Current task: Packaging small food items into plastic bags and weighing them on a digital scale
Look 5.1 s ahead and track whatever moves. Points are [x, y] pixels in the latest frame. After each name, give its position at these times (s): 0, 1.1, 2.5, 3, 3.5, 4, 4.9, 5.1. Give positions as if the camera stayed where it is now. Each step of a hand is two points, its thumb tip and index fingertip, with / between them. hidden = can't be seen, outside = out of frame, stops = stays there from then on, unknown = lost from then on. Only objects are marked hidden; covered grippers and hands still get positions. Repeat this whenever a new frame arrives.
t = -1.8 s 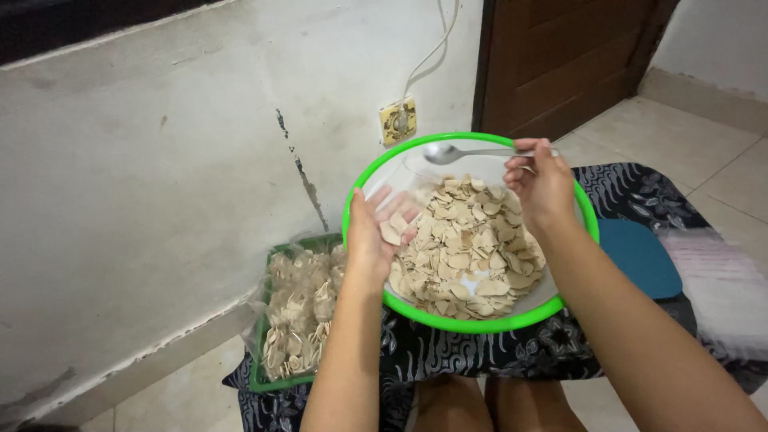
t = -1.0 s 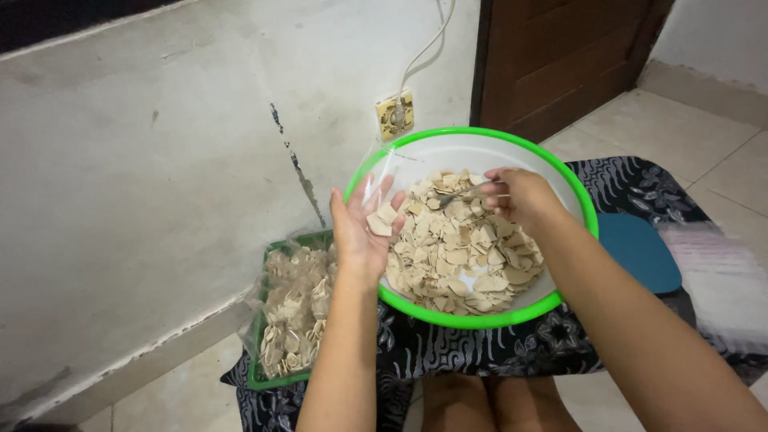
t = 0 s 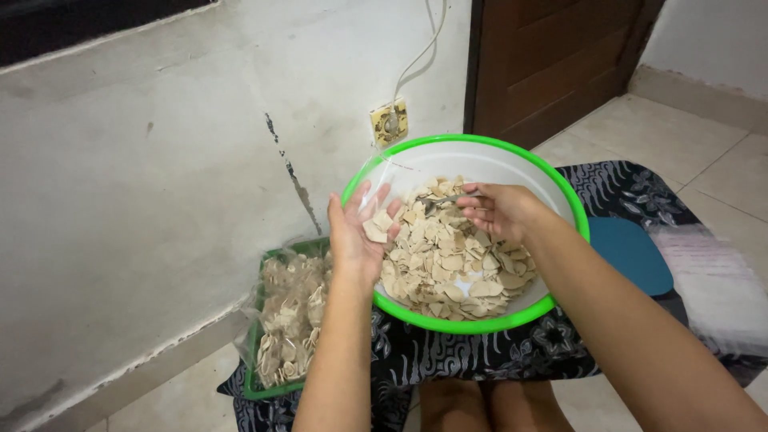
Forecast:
metal spoon: [450, 198] [454, 167] [469, 205] [441, 226] [453, 206] [449, 207] [455, 200] [470, 176]
right hand: [482, 184]/[465, 186] [511, 141]/[494, 152] [519, 158]/[500, 175] [479, 189]/[467, 200] [487, 177]/[473, 185] [480, 186]/[467, 192] [505, 164]/[484, 176] [534, 147]/[507, 160]

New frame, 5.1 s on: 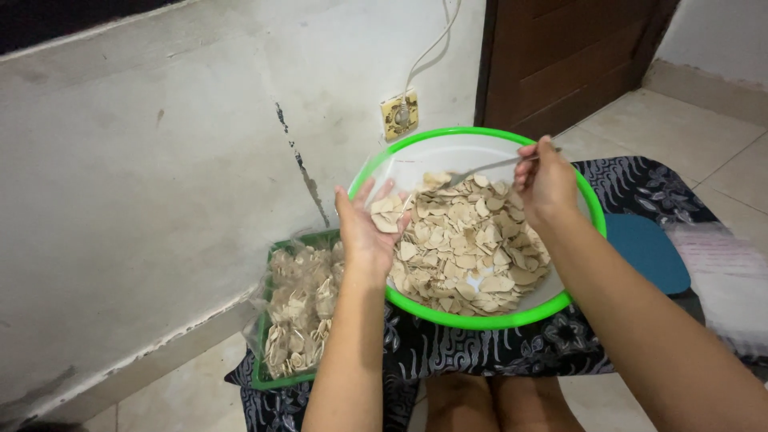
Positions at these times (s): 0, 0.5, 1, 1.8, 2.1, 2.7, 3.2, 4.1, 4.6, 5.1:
metal spoon: [482, 169] [454, 161] [479, 184] [457, 203] [457, 199] [454, 205] [459, 197] [467, 149] [543, 330] [517, 250]
left hand: [334, 190]/[372, 182] [345, 190]/[377, 189] [342, 191]/[376, 184] [340, 190]/[373, 181] [339, 189]/[373, 179] [340, 189]/[373, 179] [337, 189]/[372, 179] [350, 188]/[383, 184] [346, 191]/[383, 181] [342, 190]/[377, 183]
right hand: [550, 140]/[522, 153] [505, 140]/[488, 147] [508, 148]/[497, 162] [490, 184]/[473, 188] [488, 182]/[471, 187] [485, 183]/[468, 191] [502, 172]/[481, 179] [540, 127]/[511, 137] outside/[660, 265] unknown

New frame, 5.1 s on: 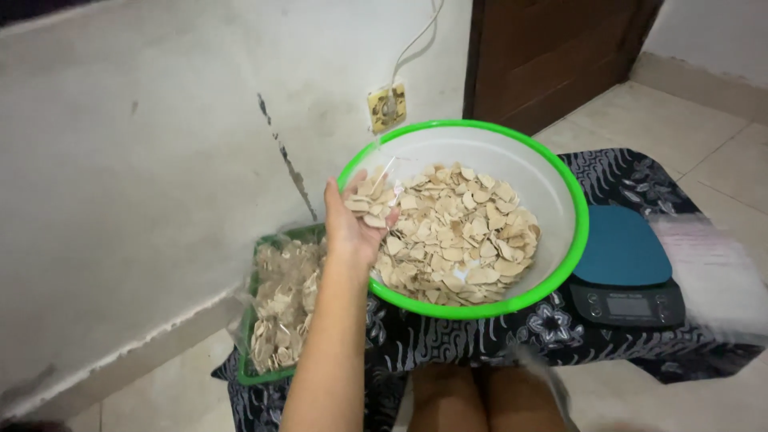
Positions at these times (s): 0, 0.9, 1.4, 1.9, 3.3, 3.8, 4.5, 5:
metal spoon: [500, 241] [491, 204] [511, 195] [478, 191] [471, 230] [474, 229] [467, 228] [464, 222]

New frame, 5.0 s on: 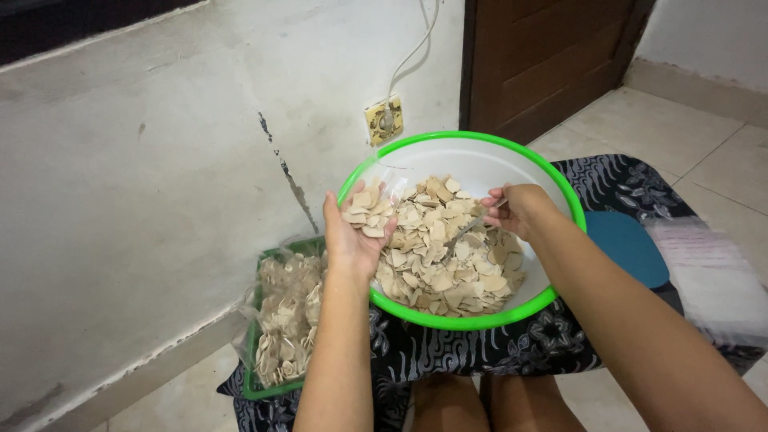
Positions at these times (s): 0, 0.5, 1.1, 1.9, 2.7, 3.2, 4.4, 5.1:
metal spoon: [463, 230] [465, 219] [473, 206] [456, 123] [478, 199] [465, 205] [469, 205] [472, 205]
left hand: [328, 193]/[363, 184] [328, 194]/[364, 185] [328, 195]/[365, 186] [328, 193]/[374, 182] [314, 201]/[357, 178] [318, 198]/[359, 178] [309, 201]/[350, 182] [311, 199]/[352, 180]
right hand: [508, 185]/[490, 194] [518, 181]/[500, 186] [525, 169]/[507, 175] [530, 63]/[504, 81] [525, 148]/[507, 162] [511, 181]/[488, 191] [519, 178]/[493, 188] [523, 176]/[497, 187]

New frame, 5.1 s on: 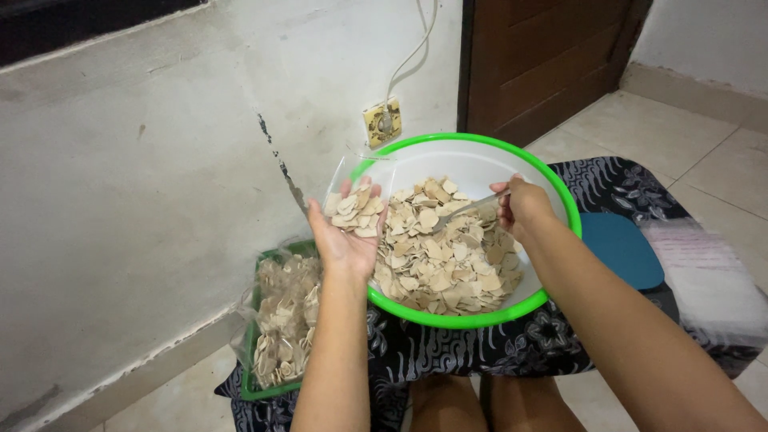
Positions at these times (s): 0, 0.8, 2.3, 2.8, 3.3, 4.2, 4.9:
metal spoon: [468, 206] [476, 179] [473, 162] [477, 201] [455, 217] [458, 199] [443, 160]
left hand: [308, 200]/[348, 182] [311, 201]/[349, 182] [306, 203]/[342, 183] [341, 194]/[355, 186] [331, 194]/[347, 187] [319, 201]/[346, 186] [333, 196]/[363, 189]
right hand: [518, 178]/[492, 189] [539, 163]/[505, 170] [537, 145]/[508, 154] [511, 157]/[491, 180] [494, 185]/[476, 199] [511, 173]/[486, 182] [514, 148]/[488, 153]

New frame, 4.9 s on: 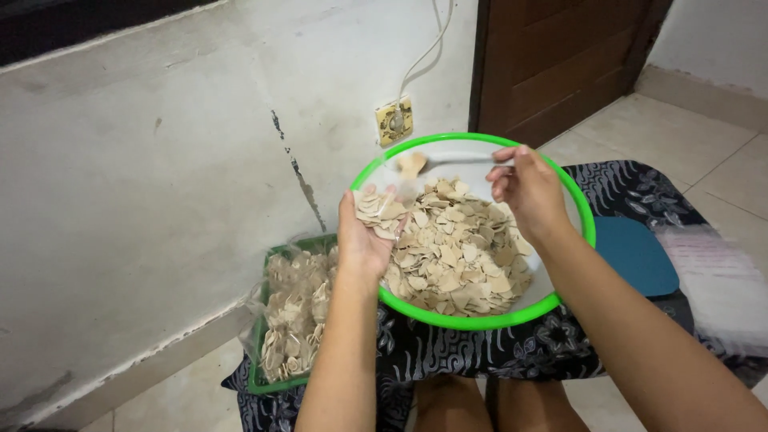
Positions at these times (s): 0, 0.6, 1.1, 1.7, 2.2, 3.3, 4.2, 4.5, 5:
metal spoon: [456, 160] [468, 194] [461, 201] [458, 210] [457, 210] [455, 212] stops
clear plastic bag of crackers: [382, 204] [362, 198] [364, 200] stops
left hand: [345, 194]/[374, 187] [323, 200]/[353, 179] [325, 198]/[356, 179] stops
right hand: [528, 149]/[502, 153] [521, 153]/[498, 171] [491, 176]/[478, 187] [493, 185]/[475, 196] [492, 191]/[474, 198] [491, 192]/[473, 201] [491, 195]/[473, 203] stops

